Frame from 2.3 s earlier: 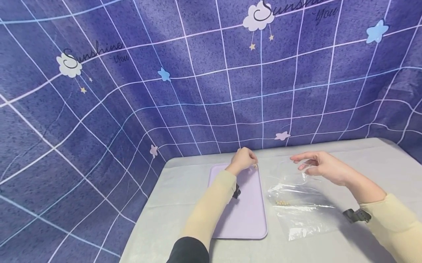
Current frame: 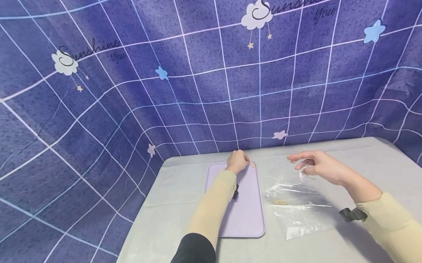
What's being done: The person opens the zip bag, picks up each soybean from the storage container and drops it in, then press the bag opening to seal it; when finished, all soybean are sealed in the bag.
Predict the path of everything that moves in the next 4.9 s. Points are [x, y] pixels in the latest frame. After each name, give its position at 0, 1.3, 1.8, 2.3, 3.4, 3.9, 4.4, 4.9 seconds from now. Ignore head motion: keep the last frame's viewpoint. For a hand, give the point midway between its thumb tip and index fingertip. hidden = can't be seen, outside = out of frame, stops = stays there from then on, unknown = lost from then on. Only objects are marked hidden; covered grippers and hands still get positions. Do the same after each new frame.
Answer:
small yellow soybean: hidden [281, 162] [290, 171] hidden hidden hidden hidden hidden
small yellow soybean: hidden hidden hidden hidden hidden hidden [270, 155] [289, 166]
left hand: [244, 162] [276, 160] [285, 169] [267, 142] [244, 164] [245, 166] [266, 154] [285, 162]

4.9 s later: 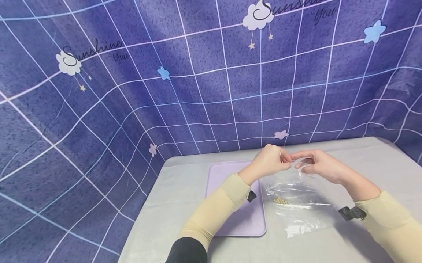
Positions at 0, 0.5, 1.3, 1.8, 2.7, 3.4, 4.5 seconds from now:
left hand: [286, 162] [258, 149] [249, 164] [247, 160] [285, 165] [259, 143] [249, 166]

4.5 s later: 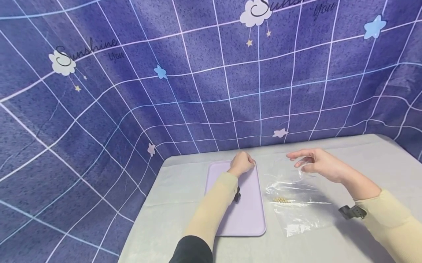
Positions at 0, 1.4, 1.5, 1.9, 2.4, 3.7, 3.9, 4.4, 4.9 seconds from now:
small yellow soybean: hidden hidden hidden hidden hidden [255, 165] [260, 159] [288, 170] hidden
left hand: [248, 165] [287, 158] [282, 152] [260, 148] [250, 160] [250, 163] [255, 158] [283, 167] [277, 157]

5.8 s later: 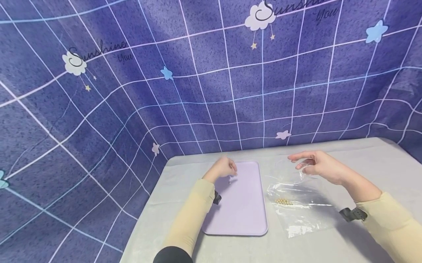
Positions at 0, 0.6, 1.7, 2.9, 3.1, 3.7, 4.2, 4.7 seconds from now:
clear plastic zip bag: [301, 198] [300, 198] [300, 197] [295, 182] [295, 176] stops
left hand: [232, 173] [225, 185] [281, 168] [266, 158] [264, 155] [263, 154] [298, 145] [303, 148]
right hand: [293, 166] [291, 166] [292, 165] [301, 145] [309, 145] [316, 147] [308, 146] [310, 148]

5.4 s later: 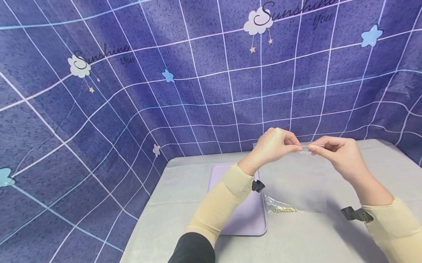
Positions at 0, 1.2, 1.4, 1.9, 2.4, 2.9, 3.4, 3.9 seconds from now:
clear plastic zip bag: [295, 178] [294, 176] [294, 176] [296, 176] [296, 175] [297, 174] [301, 169] [304, 184]
left hand: [296, 149] [287, 151] [284, 151] [277, 151] [272, 152] [268, 150] [282, 178] [287, 211]
right hand: [307, 148] [311, 148] [313, 147] [318, 146] [318, 146] [320, 146] [323, 142] [311, 144]

